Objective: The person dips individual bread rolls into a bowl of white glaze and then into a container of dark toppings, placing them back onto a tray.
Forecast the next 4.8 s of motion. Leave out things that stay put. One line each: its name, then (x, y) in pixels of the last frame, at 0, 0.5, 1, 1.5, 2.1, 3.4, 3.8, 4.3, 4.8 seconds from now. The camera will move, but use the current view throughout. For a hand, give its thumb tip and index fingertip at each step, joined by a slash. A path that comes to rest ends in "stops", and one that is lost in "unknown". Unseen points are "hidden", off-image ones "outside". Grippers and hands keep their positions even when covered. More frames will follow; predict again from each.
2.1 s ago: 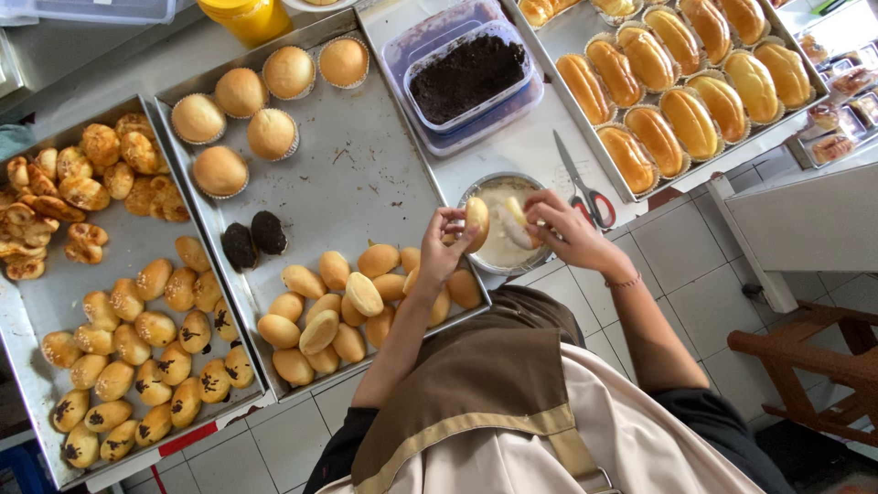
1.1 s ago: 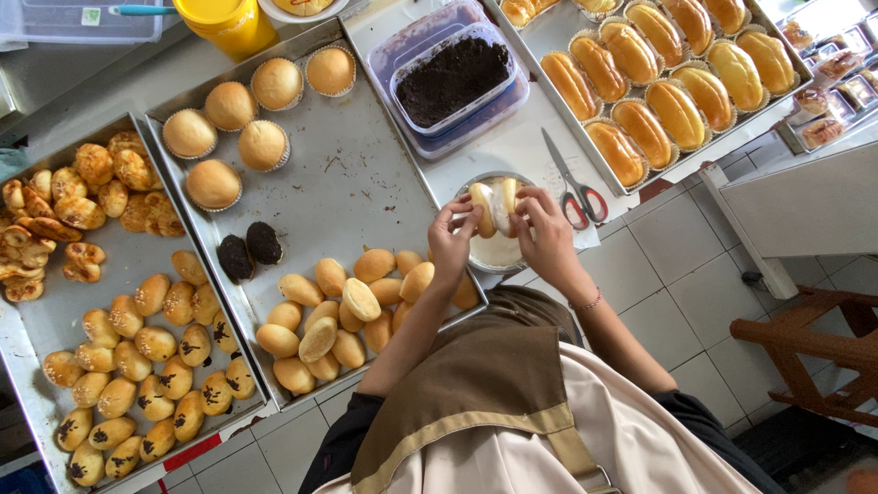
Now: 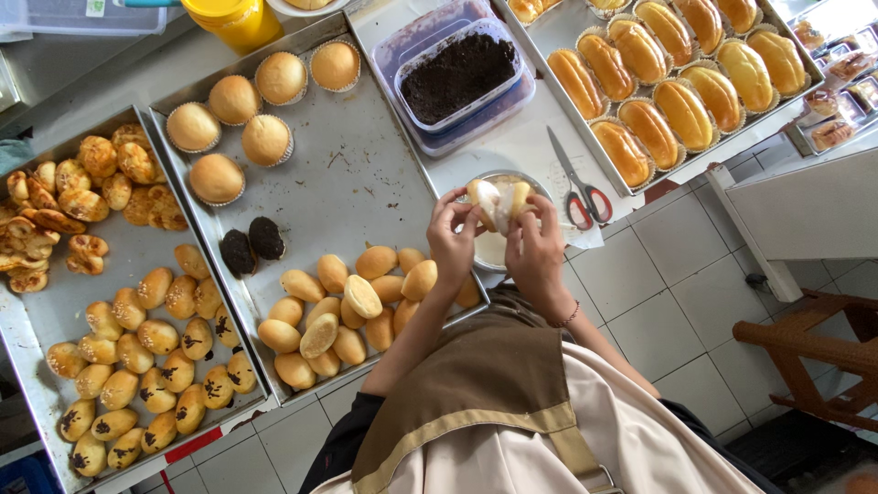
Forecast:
oval bread roll: (514, 206) (517, 206) (512, 204) (512, 186) (503, 201) (513, 200) (514, 198) (518, 204) (521, 201)
left hand: (479, 208)/(478, 211) (479, 215)/(477, 213) (471, 201)/(474, 204) (467, 196)/(471, 197) (464, 193)/(462, 196) (472, 208)/(465, 213) (470, 209)/(463, 215) (458, 199)/(454, 206) (464, 199)/(459, 207)
right hand: (516, 224)/(519, 218) (540, 219)/(538, 214) (516, 232)/(517, 219) (540, 201)/(540, 197) (510, 224)/(507, 210) (527, 211)/(532, 214) (530, 207)/(537, 213) (531, 216)/(533, 218) (536, 214)/(541, 218)

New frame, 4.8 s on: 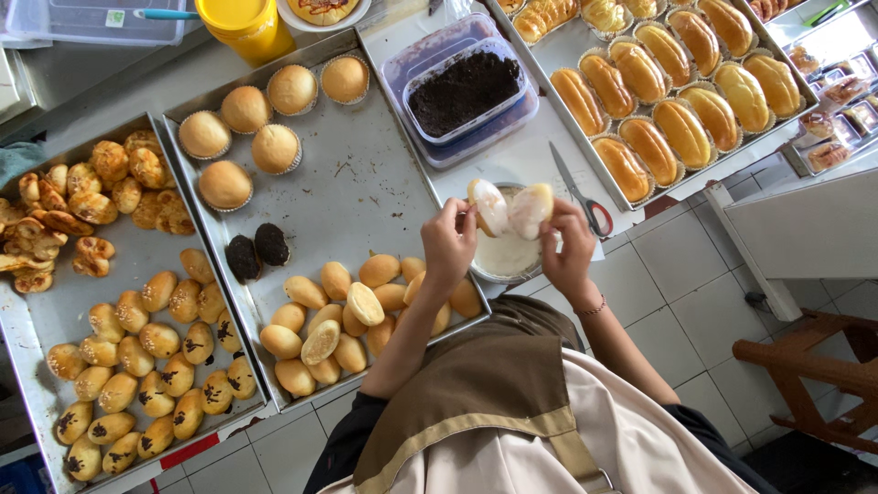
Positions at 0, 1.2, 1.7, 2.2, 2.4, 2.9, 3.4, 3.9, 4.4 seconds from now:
oval bread roll: (531, 210) (532, 207) (536, 224) (558, 211) (542, 215) (538, 229) (557, 219) (545, 213) (558, 204)
right hand: (546, 223)/(550, 227) (549, 218)/(552, 221) (548, 238)/(552, 235) (567, 225)/(570, 229) (551, 229)/(554, 235) (543, 242)/(546, 241) (569, 235)/(568, 240) (562, 224)/(564, 223) (567, 219)/(569, 222)

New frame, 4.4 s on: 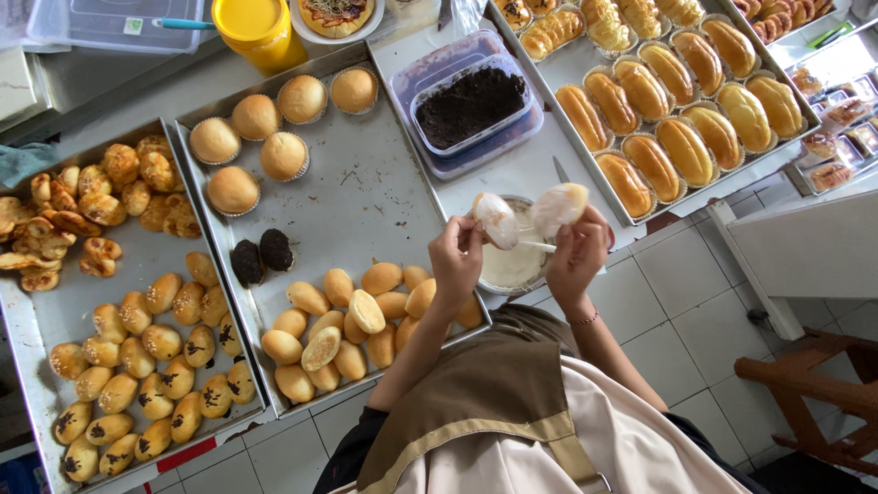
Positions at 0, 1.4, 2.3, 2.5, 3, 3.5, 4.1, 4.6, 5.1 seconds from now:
oval bread roll: (495, 220) (478, 207) (425, 115) stops
oval bread roll: (557, 210) (534, 207) (477, 89) (468, 102) (464, 98) (465, 101) (481, 95) (477, 83) (472, 96)
left hand: (481, 221)/(479, 227) (461, 210)/(464, 212) (458, 163)/(397, 90) (462, 163)/(389, 93) (458, 163)/(389, 96) stops
right hand: (566, 225)/(568, 228) (547, 221)/(548, 217) (476, 100)/(476, 98) (475, 117)/(469, 113) (463, 121)/(460, 114) (477, 122)/(473, 114) (491, 96)/(502, 96) (459, 90)/(470, 90) (472, 117)/(466, 116)

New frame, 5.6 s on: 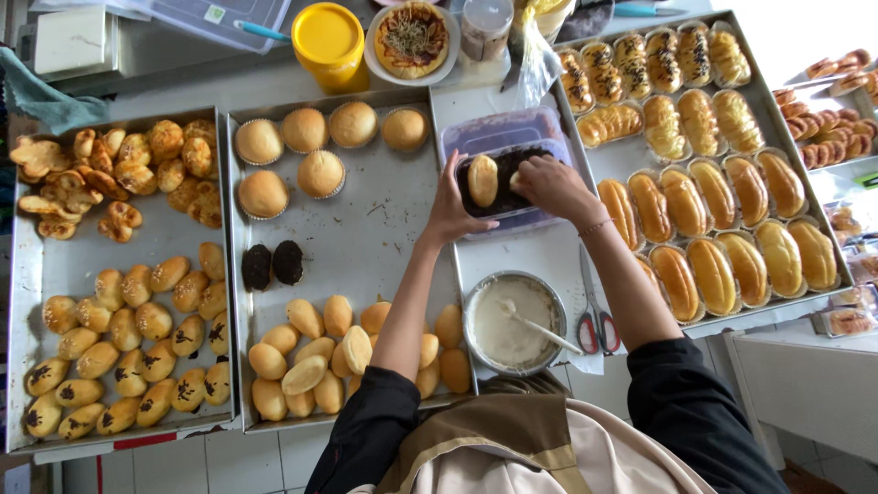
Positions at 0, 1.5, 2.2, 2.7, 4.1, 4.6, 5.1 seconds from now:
oval bread roll: (519, 178) (522, 175) (534, 175) (362, 231) (316, 251) stops
left hand: (496, 226)/(452, 152) (495, 226)/(451, 151) (520, 229)/(461, 153) (382, 238)/(336, 205) (502, 214)/(445, 149) stops
right hand: (513, 184)/(523, 180) (545, 173)/(537, 174) (551, 169)/(542, 173) (422, 227)/(417, 220) (525, 178)/(532, 142) (530, 189)/(531, 148) (526, 184)/(510, 172)

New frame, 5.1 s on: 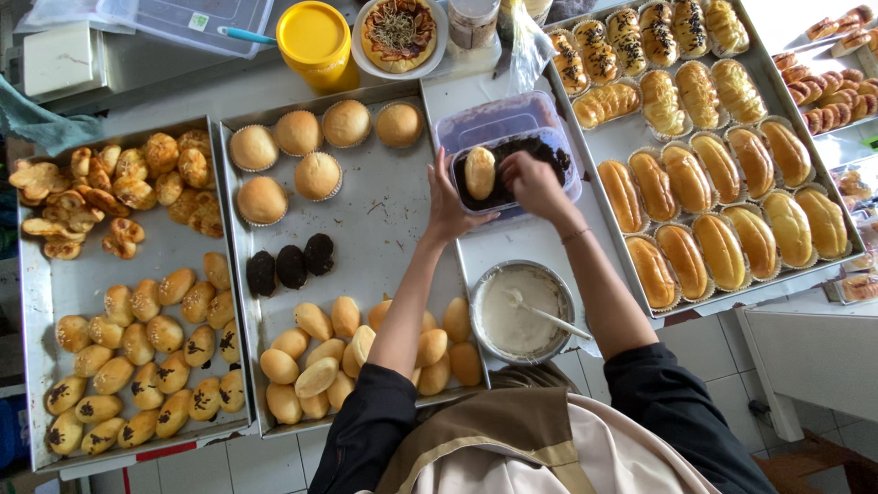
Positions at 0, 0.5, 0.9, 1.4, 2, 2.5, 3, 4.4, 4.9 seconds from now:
oval bread roll: (480, 173) (477, 167) (480, 167) (472, 174) (501, 166) (497, 162) (480, 190) (501, 174) (482, 186)
plastic container of dark toppings: (512, 169) (512, 167) (512, 172) (507, 173) stops
left hand: (500, 214)/(443, 150) (476, 231)/(418, 172) (490, 226)/(432, 159) (492, 224)/(446, 159) (494, 224)/(447, 157) (494, 224)/(448, 158) (499, 220)/(457, 159) (491, 230)/(452, 165) (491, 228)/(446, 164)
right hand: (523, 177)/(506, 166) (466, 179)/(484, 173) (475, 171)/(496, 165) (474, 185)/(490, 175) (506, 176)/(510, 170) (505, 171)/(505, 163) (508, 196)/(492, 188) (510, 170)/(513, 168) (495, 196)/(496, 195)

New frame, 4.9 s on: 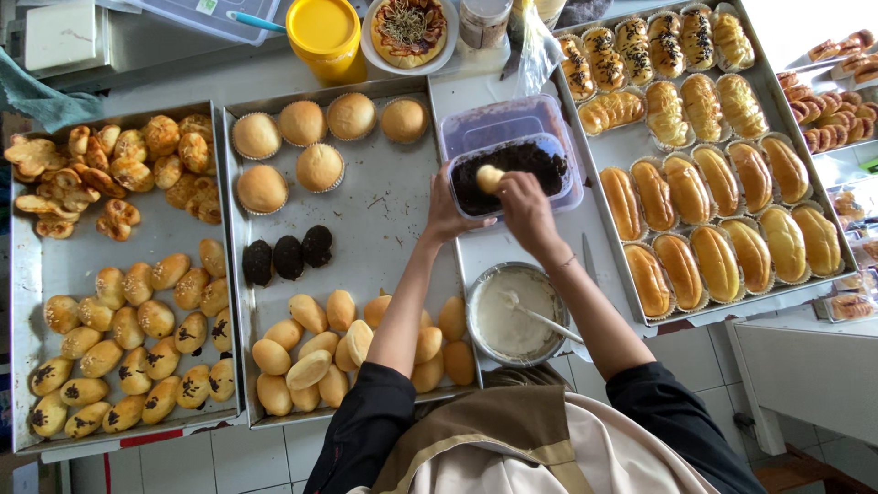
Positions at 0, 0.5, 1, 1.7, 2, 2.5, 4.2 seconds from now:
oval bread roll: (490, 180) (517, 165) (549, 143) (523, 157) (511, 164) (473, 177) (357, 240)
left hand: (493, 225)/(452, 159) (497, 229)/(453, 158) (442, 219)/(424, 172) (445, 213)/(431, 175) (441, 210)/(427, 176) (404, 209)/(383, 188) (439, 282)/(424, 247)
right hand: (501, 193)/(501, 191) (526, 178)/(523, 181) (567, 148)/(568, 141) (481, 181)/(488, 179) (524, 170)/(522, 165) (497, 180)/(493, 175) (477, 270)/(466, 247)

